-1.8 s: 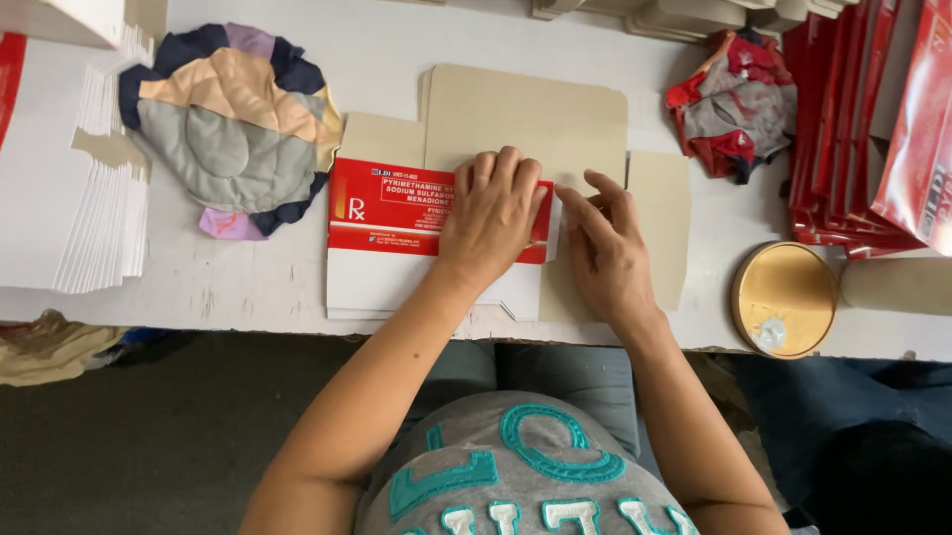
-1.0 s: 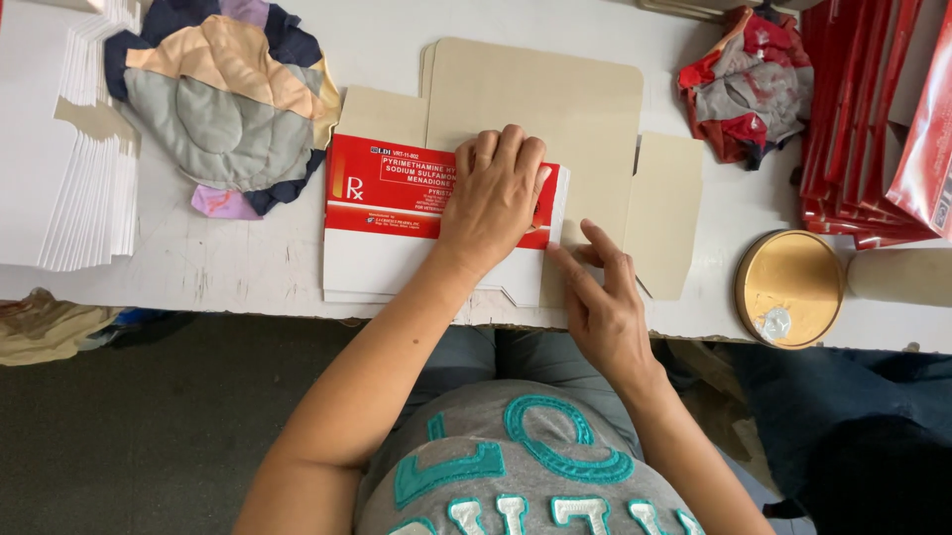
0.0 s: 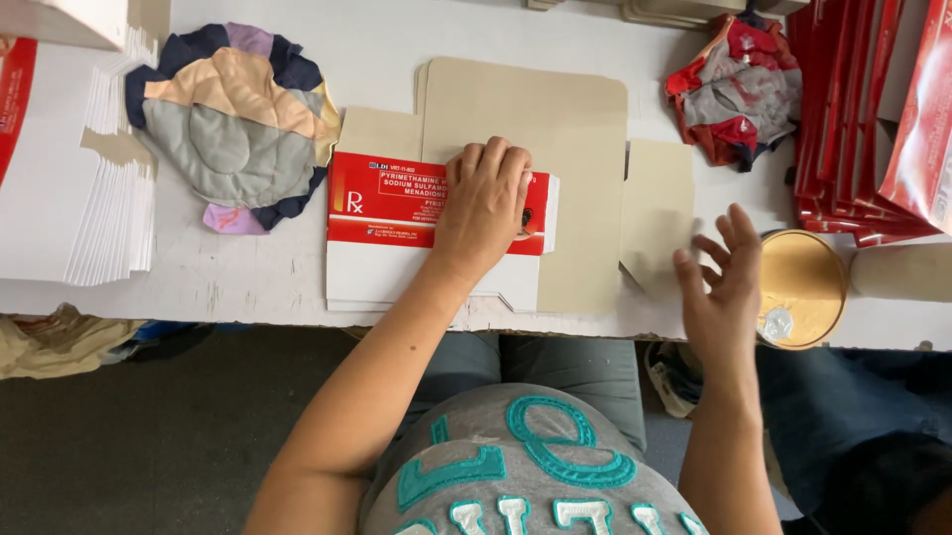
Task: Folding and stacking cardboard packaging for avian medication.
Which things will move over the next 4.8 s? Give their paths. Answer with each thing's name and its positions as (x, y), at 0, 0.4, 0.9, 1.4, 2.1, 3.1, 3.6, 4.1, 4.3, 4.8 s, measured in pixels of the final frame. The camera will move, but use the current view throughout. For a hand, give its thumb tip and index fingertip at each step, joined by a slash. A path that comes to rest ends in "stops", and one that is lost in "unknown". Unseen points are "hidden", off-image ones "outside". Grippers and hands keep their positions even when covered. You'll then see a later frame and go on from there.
patchwork cloth pad: (232, 126) (232, 126) (232, 126) (232, 126) (239, 132) (295, 160) (238, 103) stops
left hand: (530, 174)/(524, 168) (529, 180)/(522, 170) (532, 182)/(523, 172) (537, 188)/(525, 171) (288, 135)/(276, 91) (375, 208)/(400, 156) (421, 192)/(402, 141) (470, 199)/(480, 155) (539, 236)/(540, 175) (546, 245)/(545, 166)
right hand: (678, 253)/(734, 208) (661, 247)/(709, 187) (568, 215)/(579, 159) (509, 261)/(578, 158) (561, 217)/(586, 158) (549, 224)/(588, 157) (508, 258)/(582, 159) (524, 234)/(586, 153) (548, 219)/(577, 153) outside

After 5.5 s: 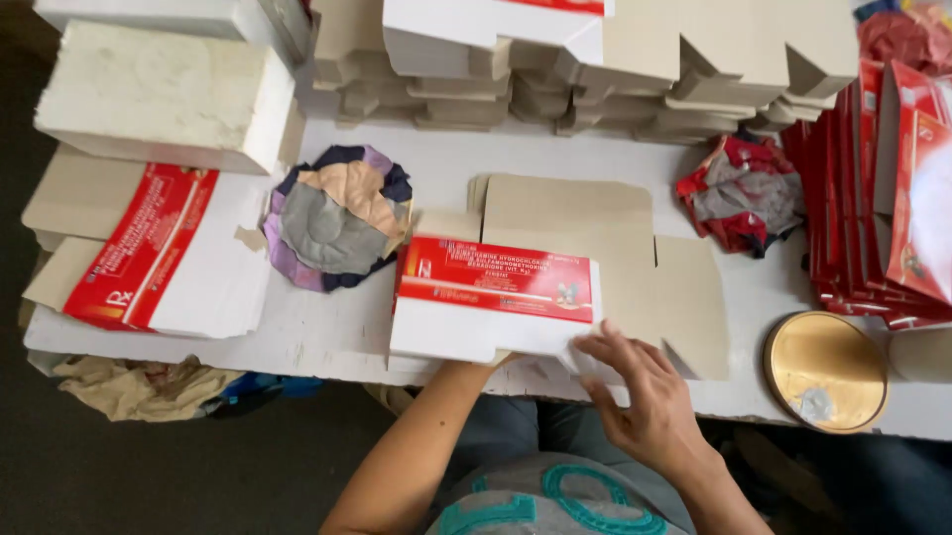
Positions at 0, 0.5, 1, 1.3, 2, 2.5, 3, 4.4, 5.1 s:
red and white flat carton: (558, 273) (558, 297) (560, 300) (559, 300) (549, 302) (549, 299) (557, 305) stops
left hand: (562, 325)/(551, 272) (414, 263)/(417, 241) (475, 295)/(472, 263) (478, 303)/(471, 266) (569, 300)/(561, 283) stops
right hand: (606, 365)/(612, 321) (580, 343)/(617, 274) (568, 364)/(621, 273) (566, 370)/(621, 273) (723, 395)/(777, 357) (788, 435)/(824, 407) (733, 398)/(757, 373) (624, 378)/(597, 345) (698, 356)/(717, 321)

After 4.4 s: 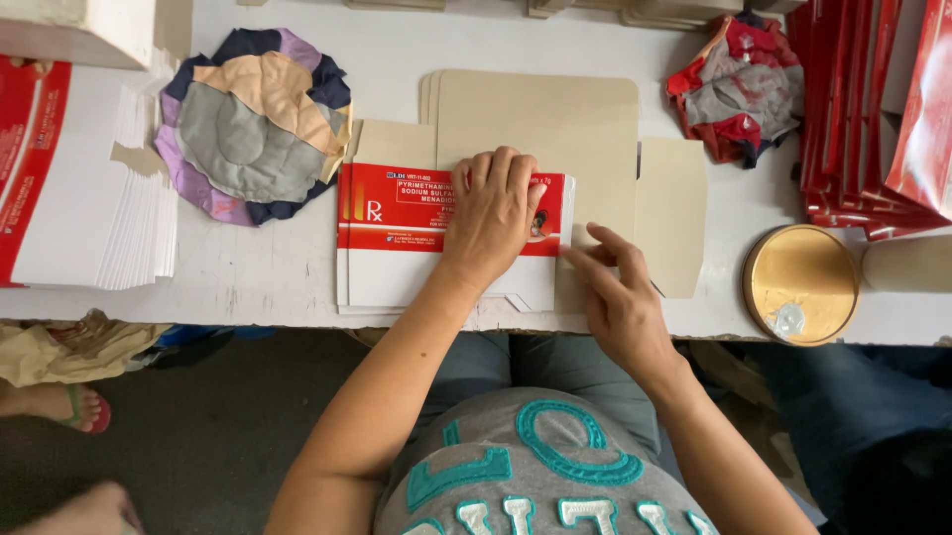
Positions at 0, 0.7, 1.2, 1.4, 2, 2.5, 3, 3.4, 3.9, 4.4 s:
left hand: (542, 187)/(532, 170) (538, 188)/(526, 172) (543, 190)/(525, 176) (543, 188)/(528, 175) (543, 183)/(532, 173) (548, 184)/(531, 169) (566, 207)/(565, 151) (571, 241)/(559, 225) (406, 189)/(358, 137) (427, 206)/(361, 135)
right hand: (596, 277)/(569, 243) (679, 250)/(709, 210) (703, 254)/(755, 219) (669, 261)/(711, 197) (590, 218)/(588, 157) (532, 252)/(598, 155) (583, 211)/(599, 155) (582, 215)/(597, 158) (532, 255)/(600, 164) (520, 269)/(591, 161)

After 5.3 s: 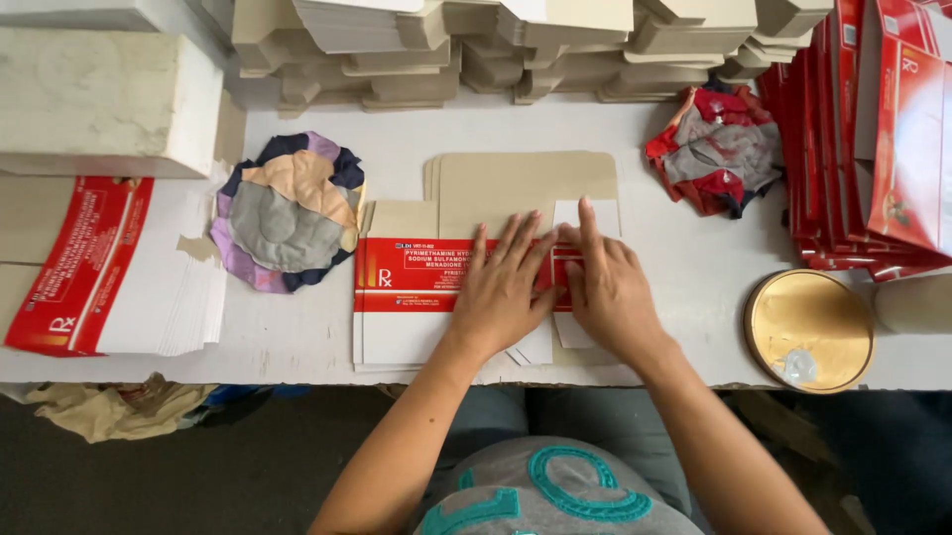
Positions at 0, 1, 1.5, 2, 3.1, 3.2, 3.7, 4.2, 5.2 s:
red and white flat carton: (516, 253) (524, 271) hidden hidden hidden hidden hidden hidden hidden
red and white flat carton: (521, 9) (548, 89) (535, 240) (535, 249) (533, 260) (534, 262) (529, 253) stops
left hand: (558, 286)/(550, 229) (572, 290)/(557, 230) (490, 259)/(475, 218) (360, 223)/(364, 197) (452, 273)/(426, 250) (453, 276)/(426, 250) (544, 245)/(534, 233) stops
right hand: (574, 263)/(588, 200) (590, 208)/(584, 153) (573, 286)/(591, 223) (560, 299)/(589, 227) (544, 336)/(586, 239) (545, 337)/(586, 241) (601, 329)/(639, 261) (777, 382)/(818, 349) (559, 284)/(561, 244)

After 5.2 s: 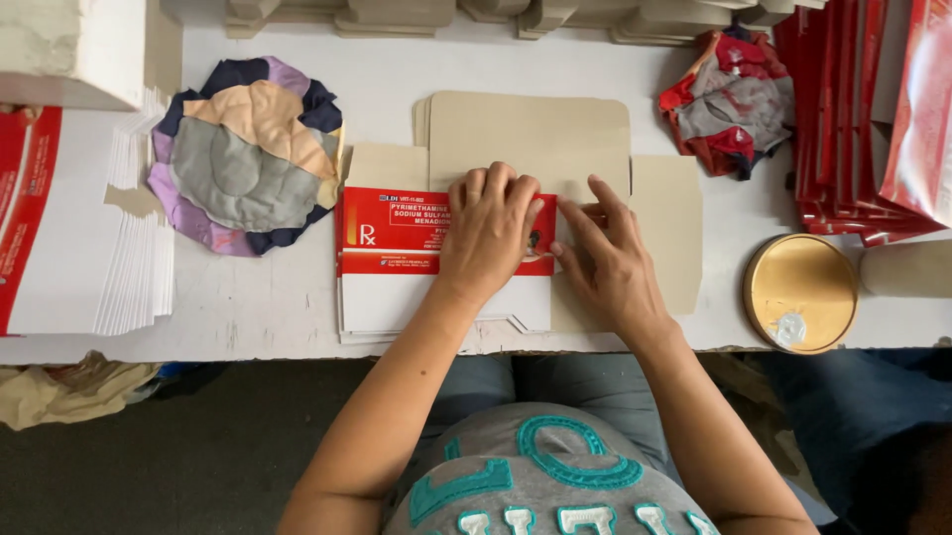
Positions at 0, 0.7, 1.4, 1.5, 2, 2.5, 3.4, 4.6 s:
patchwork cloth pad: (247, 155) (247, 155) (247, 155) (247, 155) (247, 155) (247, 155) (247, 155) (488, 254)
red and white flat carton: (518, 211) (519, 208) (520, 207) (519, 208) (518, 208) (522, 208) (516, 204) (543, 214)
left hand: (541, 201)/(531, 189) (541, 198)/(528, 189) (539, 197)/(529, 189) (540, 198)/(528, 190) (537, 199)/(526, 190) (534, 196)/(526, 195) (538, 198)/(528, 190) (547, 250)/(560, 193)
right hand: (557, 245)/(563, 200) (552, 317)/(559, 269) (589, 267)/(596, 218) (592, 240)/(597, 187) (666, 246)/(692, 200) (680, 261)/(721, 203) (523, 276)/(579, 175) (592, 236)/(614, 182)

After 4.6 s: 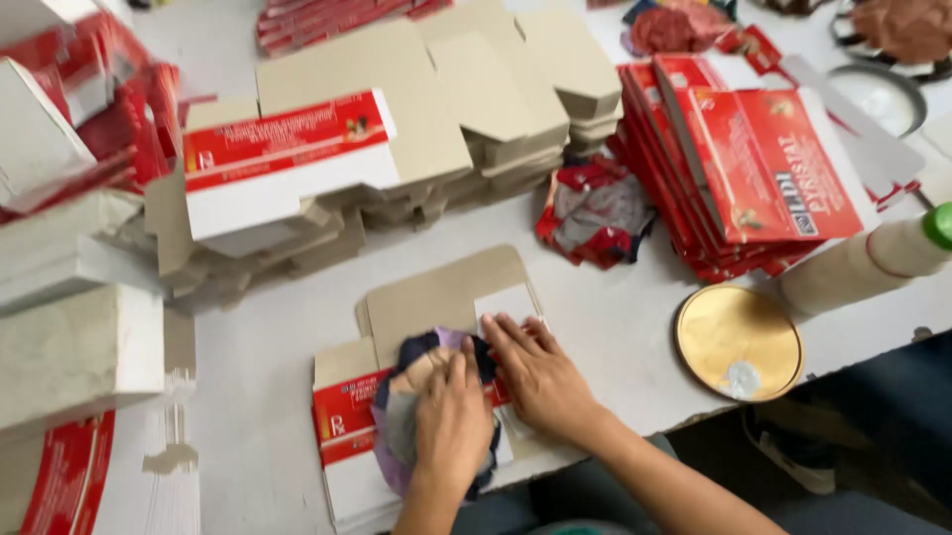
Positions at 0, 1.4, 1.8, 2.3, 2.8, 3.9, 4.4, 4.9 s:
patchwork cloth pad: (431, 409) (224, 395) stops
red and white flat carton: (446, 364) (415, 356) (426, 360) (440, 413) hidden hidden hidden hidden
red and white flat carton: (364, 107) (364, 107) (364, 107) (396, 256) (444, 328) (443, 339) (443, 331) (446, 327)
left hand: (475, 388)/(464, 337) (404, 374)/(406, 343) (487, 397)/(452, 330) (481, 395)/(449, 334) (289, 387)/(281, 356) (385, 364)/(371, 335) (440, 325)/(428, 315) (444, 323)/(430, 315)
right hand: (500, 365)/(492, 317) (471, 354)/(458, 306) (404, 229)/(365, 175) (449, 348)/(402, 320) (466, 379)/(464, 305) (465, 403)/(468, 308) (555, 396)/(563, 340) (675, 388)/(701, 336)

